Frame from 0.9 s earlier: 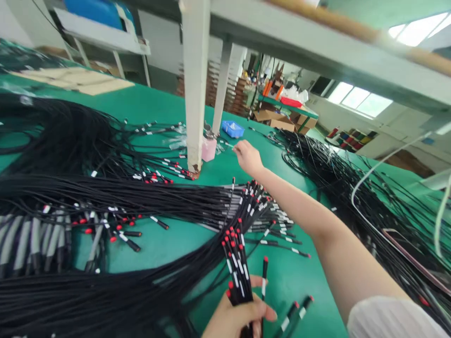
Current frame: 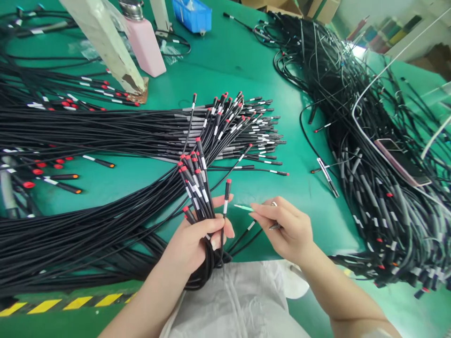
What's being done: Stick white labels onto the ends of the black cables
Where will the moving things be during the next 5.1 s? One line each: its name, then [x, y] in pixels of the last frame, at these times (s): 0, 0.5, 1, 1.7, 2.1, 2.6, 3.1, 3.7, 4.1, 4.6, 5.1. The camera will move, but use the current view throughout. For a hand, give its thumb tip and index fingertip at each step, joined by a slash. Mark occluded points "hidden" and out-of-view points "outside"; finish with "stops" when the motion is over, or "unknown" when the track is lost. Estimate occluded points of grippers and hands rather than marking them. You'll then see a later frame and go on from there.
bunch of black cables with red caps: [201, 202] [203, 204] [203, 205] [203, 206] [206, 205] [207, 205] [207, 207] [221, 214] [221, 222] [219, 230] [216, 230]
green swab stick: [245, 207] [238, 205] [236, 210] [239, 210] [242, 209] [241, 209] [240, 217] [344, 194] [331, 219] stops
metal nail clippers: [274, 223] [260, 224] [264, 228] [267, 228] [269, 227] [268, 228] [267, 233] [359, 214] [356, 212] [361, 217] [337, 228]
left hand: [227, 217]/[233, 195] [229, 218]/[234, 200] [231, 222]/[234, 201] [232, 225]/[231, 201] [234, 225]/[235, 202] [235, 224]/[236, 201] [236, 225]/[238, 201] [250, 233]/[244, 222] [257, 248]/[247, 234] [254, 256]/[249, 237] [250, 247]/[245, 232]
right hand: [257, 213]/[249, 212] [256, 213]/[240, 211] [255, 215]/[243, 214] [252, 218]/[242, 217] [251, 219]/[244, 218] [252, 218]/[245, 217] [251, 221]/[246, 221] [339, 198]/[341, 201] [339, 201]/[341, 199] [349, 204]/[347, 209] [322, 210]/[317, 214]

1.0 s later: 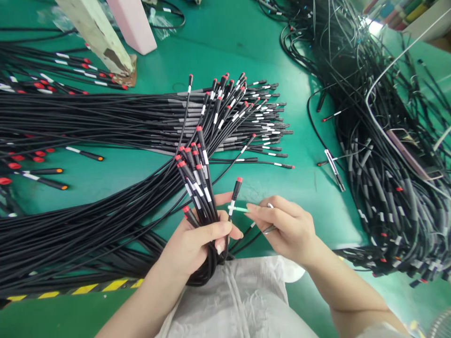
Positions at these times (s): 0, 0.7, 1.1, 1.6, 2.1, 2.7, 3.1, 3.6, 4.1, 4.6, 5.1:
bunch of black cables with red caps: [202, 203] [203, 205] [206, 204] [207, 203] [208, 206] [223, 213] [224, 222] [221, 232] [218, 231] [202, 221] [188, 226]
green swab stick: [240, 209] [244, 210] [246, 209] [246, 208] [244, 217] [354, 189] [338, 214] stops
metal nail clippers: [269, 227] [273, 228] [276, 227] [274, 227] [273, 233] [367, 209] [362, 206] [368, 212] [344, 224] [310, 242] [261, 267]
left hand: [234, 222]/[236, 197] [235, 226]/[234, 199] [237, 226]/[238, 200] [238, 225]/[239, 199] [240, 225]/[241, 199] [255, 233]/[248, 221] [263, 250]/[251, 235] [260, 259]/[253, 238] [256, 250]/[249, 233] [239, 231]/[229, 225] [211, 214]/[205, 224]
right hand: [259, 213]/[246, 213] [256, 216]/[246, 216] [255, 217]/[248, 217] [256, 216]/[249, 216] [255, 219]/[250, 220] [346, 192]/[347, 196] [345, 195]/[346, 193] [356, 199]/[353, 204] [330, 206]/[322, 209] [227, 262]/[232, 263] [237, 262]/[250, 278]

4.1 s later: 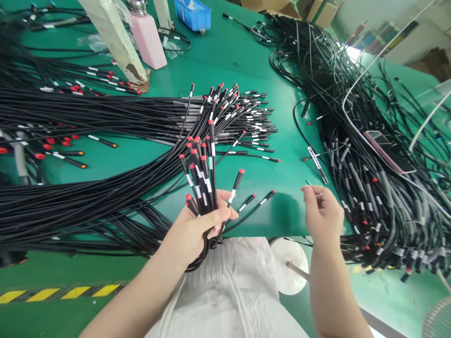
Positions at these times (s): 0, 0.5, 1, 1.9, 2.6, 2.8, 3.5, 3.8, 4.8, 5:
bunch of black cables with red caps: [204, 194] [192, 188] [181, 188] [180, 201] [184, 201] [187, 200] [185, 202] [186, 203] [192, 200] [200, 201]
metal nail clippers: [320, 205] [287, 214] [240, 228] [238, 229] [234, 211] [231, 212] [230, 216] [229, 216] [238, 212] [255, 207]
left hand: [234, 208]/[231, 199] [222, 195]/[215, 195] [199, 179]/[195, 190] [220, 209]/[215, 220] [221, 213]/[222, 210] [220, 212]/[221, 210] [222, 213]/[216, 215] [225, 216]/[218, 214] [221, 212]/[221, 211] [221, 211]/[226, 210]
right hand: [306, 188]/[303, 194] [213, 226]/[217, 229] [220, 224]/[231, 237] [213, 234]/[229, 243] [237, 225]/[255, 197] [236, 227]/[249, 206] [232, 230]/[244, 216] [231, 230]/[241, 215] [245, 221]/[256, 207] [254, 200]/[245, 204]

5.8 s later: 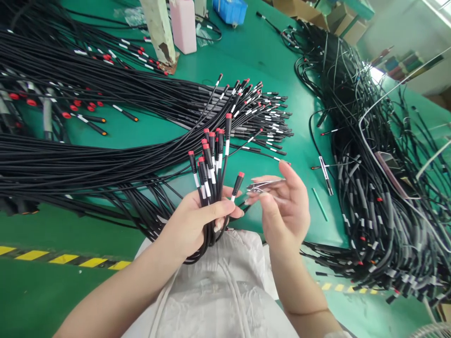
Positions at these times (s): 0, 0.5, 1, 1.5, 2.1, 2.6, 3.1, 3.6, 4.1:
bunch of black cables with red caps: [211, 188] [212, 187] [213, 191] [211, 188] [214, 191] [222, 196] [226, 194] [219, 188] [208, 184]
metal nail clippers: [261, 188] [253, 201] [250, 202] [254, 201] [250, 203] [259, 184] [267, 193] [264, 192] [257, 191]
left hand: [243, 197]/[237, 193] [243, 202]/[239, 199] [244, 203]/[237, 196] [239, 199]/[237, 209] [242, 205]/[237, 208] [248, 214]/[240, 216] [248, 204]/[245, 214] [245, 197]/[241, 205] [243, 195]/[241, 193]
right hand: [263, 195]/[277, 168] [249, 214]/[270, 200] [246, 213]/[263, 204] [252, 212]/[271, 200] [250, 212]/[261, 203] [249, 193]/[241, 196] [247, 191]/[258, 201] [250, 193]/[245, 209] [250, 205]/[234, 206]

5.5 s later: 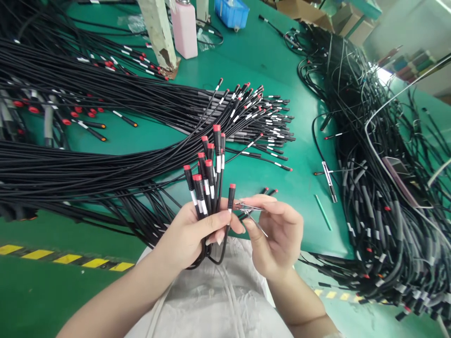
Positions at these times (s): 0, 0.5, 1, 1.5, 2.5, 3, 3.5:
bunch of black cables with red caps: [209, 197] [210, 198] [216, 197] [202, 189] [204, 197] stops
metal nail clippers: [249, 209] [244, 210] [263, 186] [244, 216] [243, 211] [245, 210] [247, 212]
left hand: [240, 211]/[236, 220] [238, 211]/[234, 222] [236, 209]/[235, 215] [232, 198]/[231, 199] [234, 210]/[230, 207] [236, 212]/[230, 211] [237, 213]/[236, 216]
right hand: [250, 222]/[266, 209] [247, 218]/[257, 212] [248, 195]/[241, 207] [230, 226]/[240, 240] [241, 224]/[260, 213] [246, 219]/[261, 212] [246, 223]/[263, 211]

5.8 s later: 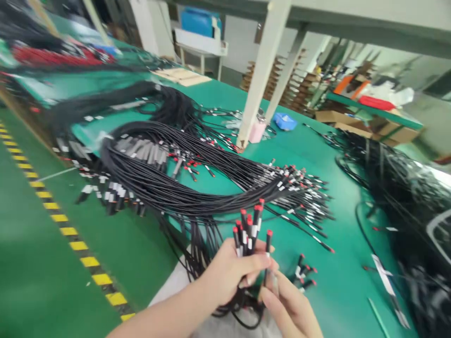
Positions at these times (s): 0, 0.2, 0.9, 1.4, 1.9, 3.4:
bunch of black cables with red caps: [247, 243] [246, 239] [254, 240] stops
metal nail clippers: hidden [286, 282] [284, 260] [292, 258] [290, 260] [292, 266]
left hand: [272, 259]/[269, 253] [275, 257]/[269, 252] [280, 257]/[268, 251] [279, 255]/[272, 254] [282, 255]/[277, 256] [283, 259]/[277, 258]

